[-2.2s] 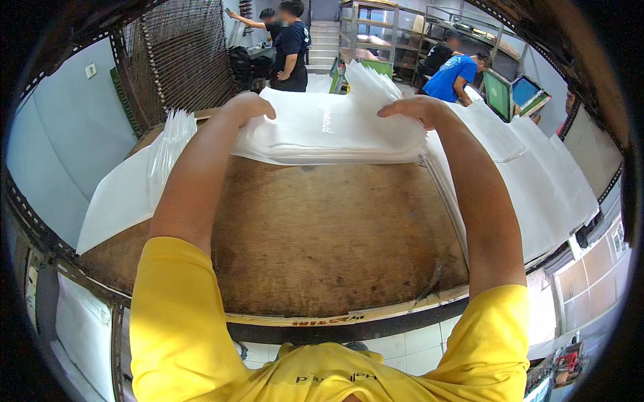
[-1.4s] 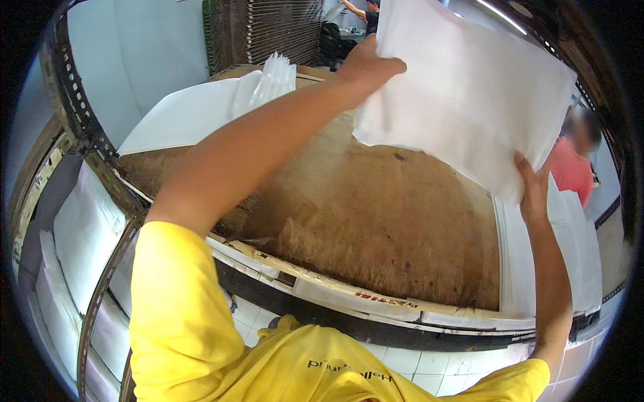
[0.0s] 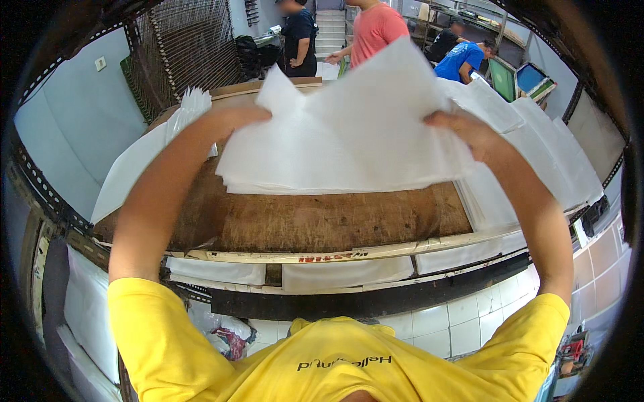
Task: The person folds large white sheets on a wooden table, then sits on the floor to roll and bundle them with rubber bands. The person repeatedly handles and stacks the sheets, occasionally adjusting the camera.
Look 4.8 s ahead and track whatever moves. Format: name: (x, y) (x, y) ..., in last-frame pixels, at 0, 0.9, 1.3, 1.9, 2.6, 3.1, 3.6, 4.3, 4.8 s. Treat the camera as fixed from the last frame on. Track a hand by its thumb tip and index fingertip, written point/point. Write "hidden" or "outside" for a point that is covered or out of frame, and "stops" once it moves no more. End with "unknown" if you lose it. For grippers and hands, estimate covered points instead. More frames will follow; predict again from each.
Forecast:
stack of white plastic sheets: (347, 139) (385, 137) (349, 160) (329, 134) (330, 117) (355, 86) (365, 92) (374, 95) (391, 96)
left hand: (267, 112)/(259, 117) (337, 121)/(315, 106) (322, 67)/(319, 94) (363, 119)/(340, 108) (338, 98)/(296, 58) (352, 120)/(278, 39) (350, 133)/(288, 45) (270, 90)/(292, 56) (295, 68)/(318, 61)
right hand: (424, 122)/(423, 107) (425, 116)/(430, 104) (311, 153)/(338, 104) (310, 189)/(314, 121) (350, 88)/(370, 81) (401, 3)/outside outside outside outside

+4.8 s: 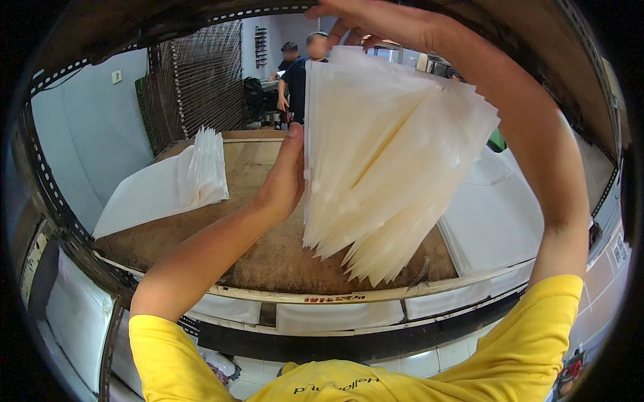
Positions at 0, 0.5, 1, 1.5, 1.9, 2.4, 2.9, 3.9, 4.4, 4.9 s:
stack of white plastic sheets: (387, 161) (396, 164) (405, 172) (415, 183) (439, 191) (430, 193) (388, 198) (369, 243) (399, 294) (427, 340)
left hand: (307, 131)/(326, 125) (315, 136)/(326, 134) (345, 166)/(321, 119) (368, 175)/(302, 107) (395, 165)/(326, 106) (351, 153)/(334, 133) (330, 84)/(328, 56) (312, 49)/outside unknown
right hand: outside/(315, 24) (266, 6)/(271, 25) (260, 43)/(279, 63) (266, 25)/(271, 41) (328, 30)/(331, 39) (415, 125)/(386, 79) (451, 119)/(434, 83) (501, 53)/(472, 28) unknown

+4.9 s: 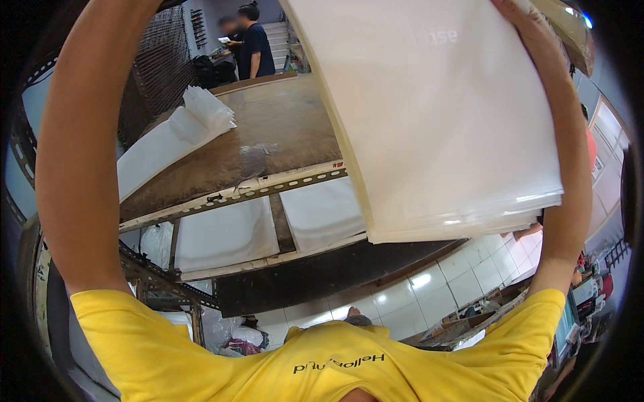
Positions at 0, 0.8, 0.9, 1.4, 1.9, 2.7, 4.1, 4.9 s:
stack of white plastic sheets: (438, 121) (446, 255) (447, 266) (494, 204) (527, 230) (517, 239) (360, 158) (313, 126)
left hand: outside (526, 194)/(530, 171) (526, 206)/(519, 185) (545, 265)/(549, 231) (400, 235)/(430, 250) (422, 234)/(458, 247) (296, 261)/(328, 227) (253, 122)/(259, 127)
right hand: outside (573, 160)/(530, 148) (558, 163)/(520, 160) (559, 189)/(551, 187) (601, 147)/(595, 146) unknown

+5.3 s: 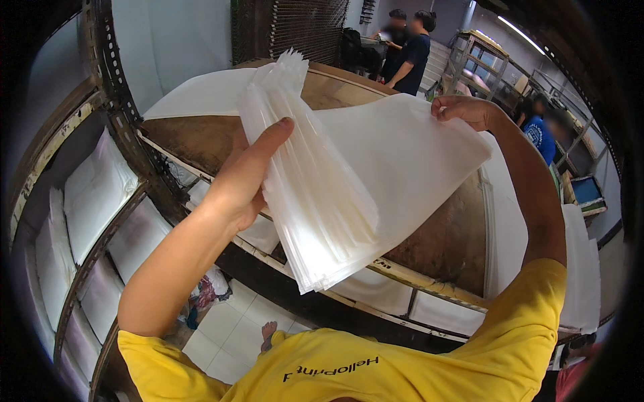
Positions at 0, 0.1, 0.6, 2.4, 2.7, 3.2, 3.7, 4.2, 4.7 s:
stack of white plastic sheets: (357, 171) (357, 172) (360, 185) (361, 188) (358, 192) (363, 180) (356, 184) (365, 180) (367, 180)
left hand: (287, 121)/(284, 127) (288, 124)/(272, 123) (306, 171)/(309, 116) (284, 190)/(284, 167) (285, 185)/(286, 164) (285, 178)/(285, 158) (296, 158)/(300, 135) (336, 284)/(326, 181) (326, 280)/(331, 180)
right hand: (436, 119)/(432, 117) (434, 124)/(431, 122) (424, 117)/(427, 105) (430, 103)/(433, 87) (428, 125)/(434, 130) (431, 103)/(433, 97) (431, 129)/(435, 115) (439, 115)/(448, 101) (438, 123)/(441, 124)

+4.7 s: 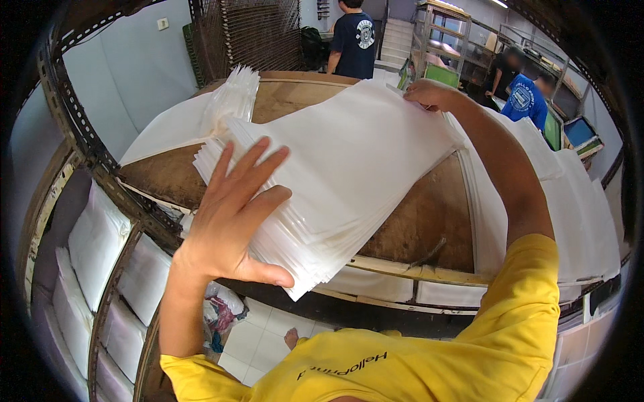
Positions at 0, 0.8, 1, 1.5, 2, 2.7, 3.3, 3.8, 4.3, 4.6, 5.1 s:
stack of white plastic sheets: (332, 176) (324, 179) (272, 219) (272, 219) (272, 219) (311, 189) (313, 183) (299, 185) (288, 187) (275, 188) (267, 190)
single white printed plastic sheet: hidden (483, 81) (541, 84) (481, 169) (365, 106) (347, 158) hidden hidden hidden hidden hidden
left hand: (295, 285)/(280, 187) (274, 254)/(283, 183) (294, 204)/(296, 148) (358, 149)/(377, 93) (242, 54)/(249, 51) (297, 158)/(286, 160) (277, 189)/(268, 174) (276, 199)/(268, 168) (272, 218)/(264, 174) stops
right hand: (401, 100)/(406, 100) (505, 5)/(510, 1) (567, 36)/(569, 30) unknown

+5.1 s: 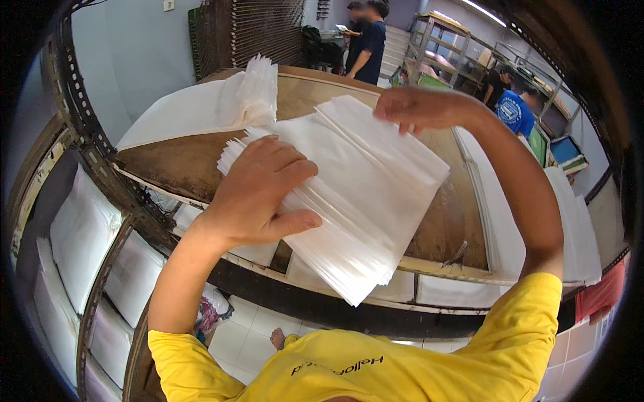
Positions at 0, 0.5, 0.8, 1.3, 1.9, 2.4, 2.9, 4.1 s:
stack of white plastic sheets: (347, 191) (355, 188) (347, 201) (341, 181) (485, 102) (553, 124) (484, 115) (481, 131)
left hand: (317, 223)/(309, 174) (323, 223)/(313, 173) (317, 226)/(312, 165) (314, 203)/(297, 145) (401, 47)/(320, 11) (403, 110)/(361, 68) (417, 173)/(364, 69) (434, 181)/(382, 86)
right hand: (375, 117)/(386, 119) (395, 132)/(396, 120) (358, 127)/(368, 126) (353, 148)/(347, 125) (443, 86)/(447, 73) (517, 37)/(506, 9) outside (468, 198)/(500, 138)

